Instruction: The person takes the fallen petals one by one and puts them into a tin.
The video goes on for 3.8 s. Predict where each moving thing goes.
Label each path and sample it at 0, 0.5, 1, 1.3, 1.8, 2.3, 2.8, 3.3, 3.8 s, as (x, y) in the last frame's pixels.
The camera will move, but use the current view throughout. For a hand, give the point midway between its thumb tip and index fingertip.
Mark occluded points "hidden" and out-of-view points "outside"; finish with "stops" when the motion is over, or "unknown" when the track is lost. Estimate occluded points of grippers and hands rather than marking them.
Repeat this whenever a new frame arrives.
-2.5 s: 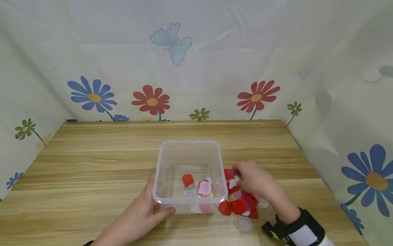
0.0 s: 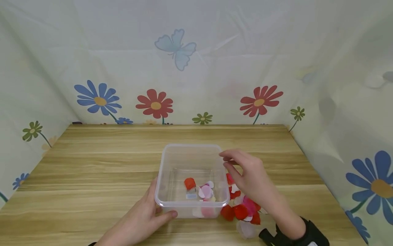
white petal: (235, 188) (235, 188) (234, 188) (234, 186) (233, 180) (235, 164) (232, 156) (214, 174) (212, 184)
right hand: (223, 161) (233, 173) (235, 186) (234, 185) (233, 181) (234, 164) (232, 156) (215, 174) (223, 165)

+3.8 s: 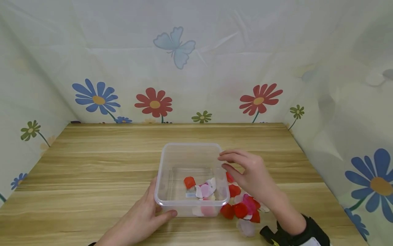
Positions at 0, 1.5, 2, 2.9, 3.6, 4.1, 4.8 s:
deep pink petal: (230, 177) (233, 176) (235, 175) (238, 170) (243, 166) (242, 161) (229, 157)
orange-red petal: hidden (230, 180) (230, 180) (234, 175) (243, 173) (239, 178) (239, 178)
right hand: (223, 164) (234, 177) (236, 177) (238, 167) (242, 163) (241, 161) (231, 158)

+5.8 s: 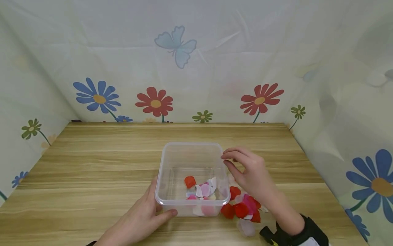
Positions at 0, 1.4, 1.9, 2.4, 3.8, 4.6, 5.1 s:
orange-red petal: hidden (238, 177) (239, 180) (241, 178) (228, 165) (216, 172) (207, 179)
right hand: (225, 161) (237, 178) (238, 178) (240, 176) (228, 163) (217, 169) (230, 160)

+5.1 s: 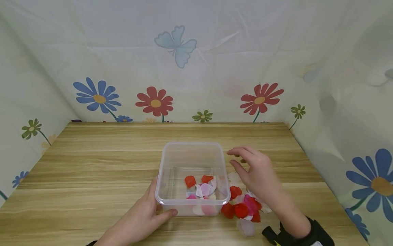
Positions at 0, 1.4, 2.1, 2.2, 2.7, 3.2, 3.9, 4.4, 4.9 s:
bright red petal: (241, 210) (240, 210) (241, 201) (241, 200) (240, 190) (239, 182) (234, 163) (221, 169) (216, 173)
right hand: (230, 159) (239, 205) (242, 196) (242, 195) (240, 187) (239, 180) (238, 163) (226, 168) (221, 170)

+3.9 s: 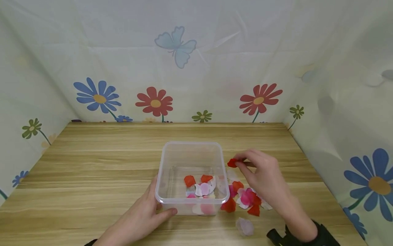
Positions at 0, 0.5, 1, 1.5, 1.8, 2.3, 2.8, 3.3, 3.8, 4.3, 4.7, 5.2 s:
bright red petal: (233, 163) (221, 168) (215, 172) (210, 192) stops
bright pink petal: (247, 197) (247, 197) (247, 197) (247, 197) (247, 197) (247, 197) (247, 196) (247, 195) (247, 190) (250, 185) (251, 179) (237, 169)
right hand: (237, 162) (225, 167) (220, 170) (228, 165) (236, 173) (246, 190) (244, 193) (244, 195) (246, 191) (246, 188) (246, 181) (238, 171)

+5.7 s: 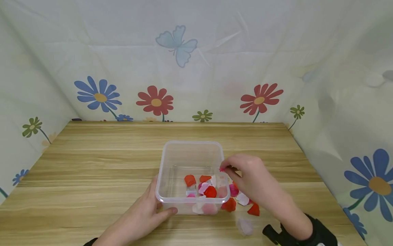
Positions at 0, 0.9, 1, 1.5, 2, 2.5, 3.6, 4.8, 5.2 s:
bright pink petal: (222, 169) (214, 177) (196, 189) stops
pale lilac petal: (246, 226) (246, 226) (246, 226) (246, 226) (246, 226) (246, 226) (244, 217) (246, 192) (244, 186)
right hand: (223, 171) (215, 173) (215, 172) (230, 171) (239, 191) (243, 211) (240, 214) (247, 196) (244, 184)

